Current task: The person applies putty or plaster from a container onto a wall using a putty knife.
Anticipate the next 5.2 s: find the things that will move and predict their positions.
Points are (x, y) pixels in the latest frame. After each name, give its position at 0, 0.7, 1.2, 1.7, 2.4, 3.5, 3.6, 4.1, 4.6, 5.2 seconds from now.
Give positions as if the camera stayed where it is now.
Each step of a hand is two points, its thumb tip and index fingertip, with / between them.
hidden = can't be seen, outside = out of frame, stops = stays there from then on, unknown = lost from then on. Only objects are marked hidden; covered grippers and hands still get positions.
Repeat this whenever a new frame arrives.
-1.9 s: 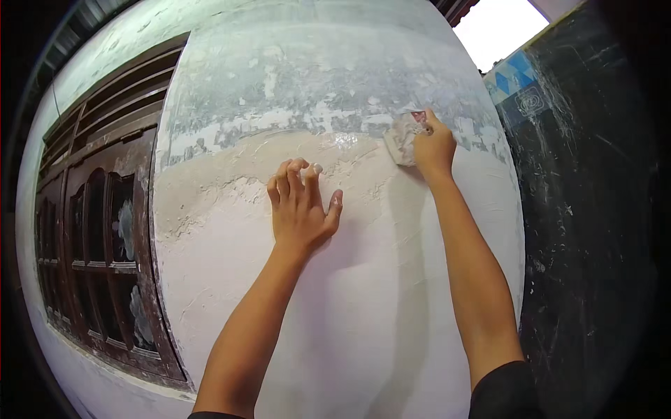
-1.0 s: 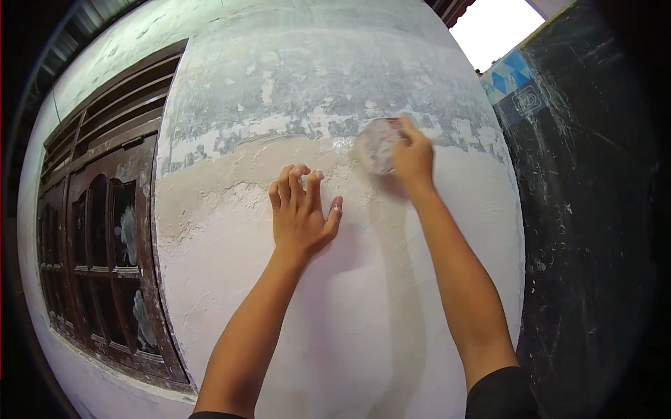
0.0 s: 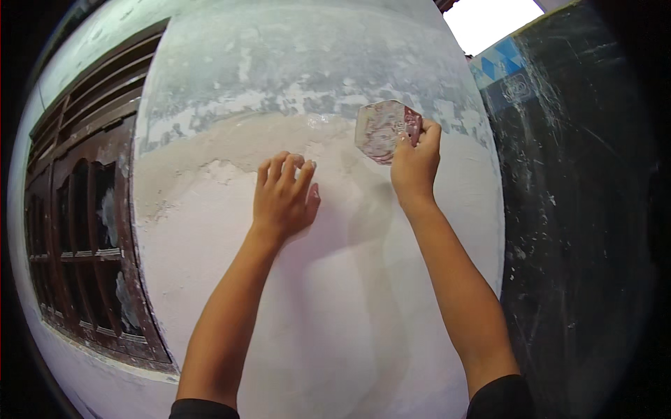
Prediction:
red plaster-covered putty scraper: (386, 132) (508, 237) (565, 331) (556, 344) (531, 405) (511, 387) (512, 388) (510, 395) (501, 398) (501, 400)
left hand: (310, 188)/(309, 167) (479, 252)/(470, 232) (536, 335)/(532, 318) (530, 327)/(530, 312) (507, 383)/(509, 374) (472, 391)/(473, 411) (473, 390)/(479, 409) (477, 387)/(483, 408) (479, 386)/(482, 409) (481, 386)/(487, 408)
right hand: (403, 135)/(414, 124) (521, 240)/(522, 230) (575, 334)/(575, 323) (563, 350)/(567, 340) (532, 414)/(540, 405) (519, 392)/(523, 377) (519, 394)/(524, 377) (520, 397)/(522, 382) (510, 400)/(510, 387) (512, 400)/(510, 388)

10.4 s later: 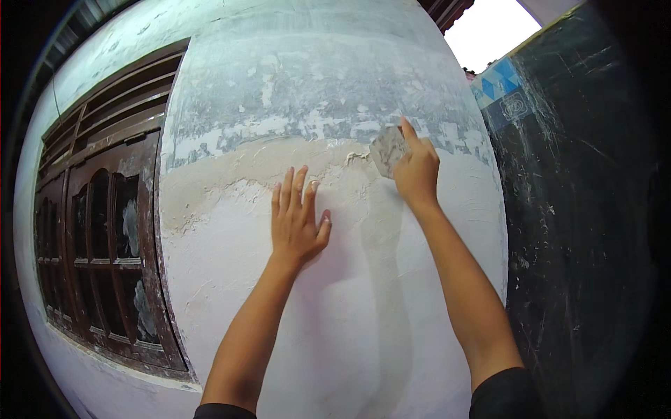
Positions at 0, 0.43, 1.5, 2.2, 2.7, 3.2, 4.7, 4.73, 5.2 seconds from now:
red plaster-covered putty scraper: (389, 151) (397, 136) (381, 134) (357, 122) (334, 153) (365, 150) (330, 146) (340, 144) (361, 148)
right hand: (399, 156)/(402, 123) (403, 133)/(404, 106) (385, 117)/(385, 100) (369, 122)/(373, 98) (357, 140)/(356, 115) (373, 144)/(376, 120) (346, 140)/(347, 117) (348, 141)/(349, 118) (370, 141)/(376, 121)

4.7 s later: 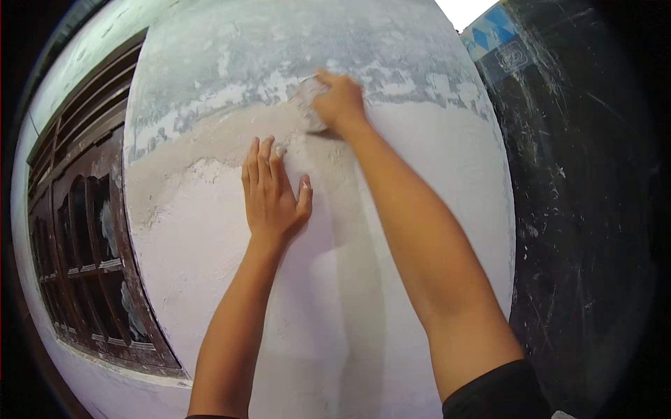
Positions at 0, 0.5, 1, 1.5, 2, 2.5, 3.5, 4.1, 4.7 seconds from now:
red plaster-covered putty scraper: (309, 105) (334, 106) (361, 109) (329, 121) (349, 125) (294, 117) (390, 103) (314, 127) (363, 92)
left hand: (299, 179)/(283, 149) (294, 178)/(281, 151) (298, 179)/(282, 150) (300, 180)/(282, 153) (302, 180)/(283, 151) (301, 181)/(280, 151) (303, 183)/(278, 139) (305, 182)/(273, 140) (304, 184)/(271, 142)
right hand: (317, 99)/(318, 75) (343, 96)/(350, 74) (353, 103)/(357, 78) (343, 112)/(342, 83) (353, 117)/(357, 92) (321, 102)/(321, 75) (391, 98)/(393, 72) (334, 115)/(332, 89) (363, 87)/(367, 64)

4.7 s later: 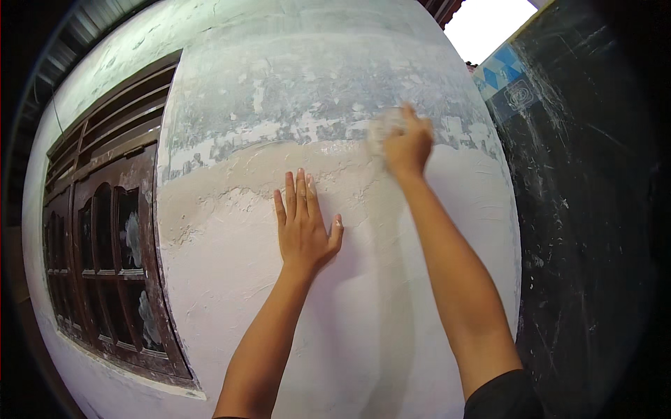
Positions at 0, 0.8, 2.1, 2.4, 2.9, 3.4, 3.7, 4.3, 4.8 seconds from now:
red plaster-covered putty scraper: (387, 135) (412, 151) (606, 282) (609, 296) (604, 376) hidden hidden outside outside
left hand: (331, 218)/(304, 178) (332, 219)/(315, 180) (576, 297)/(571, 266) (582, 297)/(580, 274) (582, 363)/(586, 345) outside/(558, 416) outside outside outside
right hand: (387, 130)/(391, 109) (418, 149)/(424, 123) (618, 277)/(620, 260) (619, 292)/(621, 282) unknown

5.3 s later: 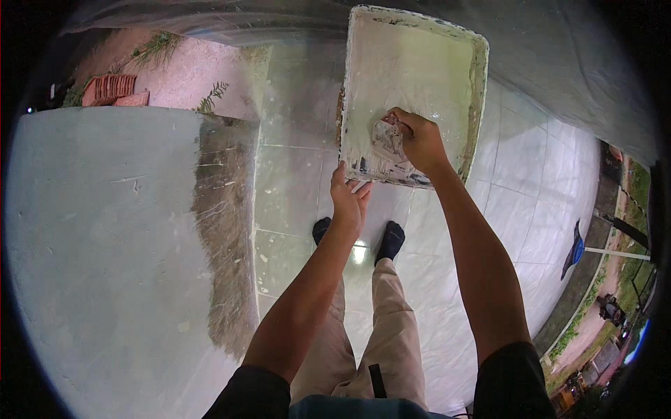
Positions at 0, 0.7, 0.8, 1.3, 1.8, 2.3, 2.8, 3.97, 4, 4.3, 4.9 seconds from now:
red plaster-covered putty scraper: (388, 135) (388, 139) (388, 140) (386, 140) (381, 154) (392, 163) (420, 125) hidden hidden hidden hidden
left hand: (338, 162)/(348, 162) (340, 160)/(348, 159) (340, 160)/(347, 160) (341, 160)/(345, 162) (343, 160)/(347, 161) (342, 161)/(344, 161) (329, 133)/(322, 115) unknown
right hand: (406, 127)/(394, 109) (404, 129)/(392, 111) (403, 128)/(391, 111) (401, 129)/(387, 113) (397, 145)/(381, 127) (408, 146)/(395, 128) (442, 121)/(437, 112) unknown

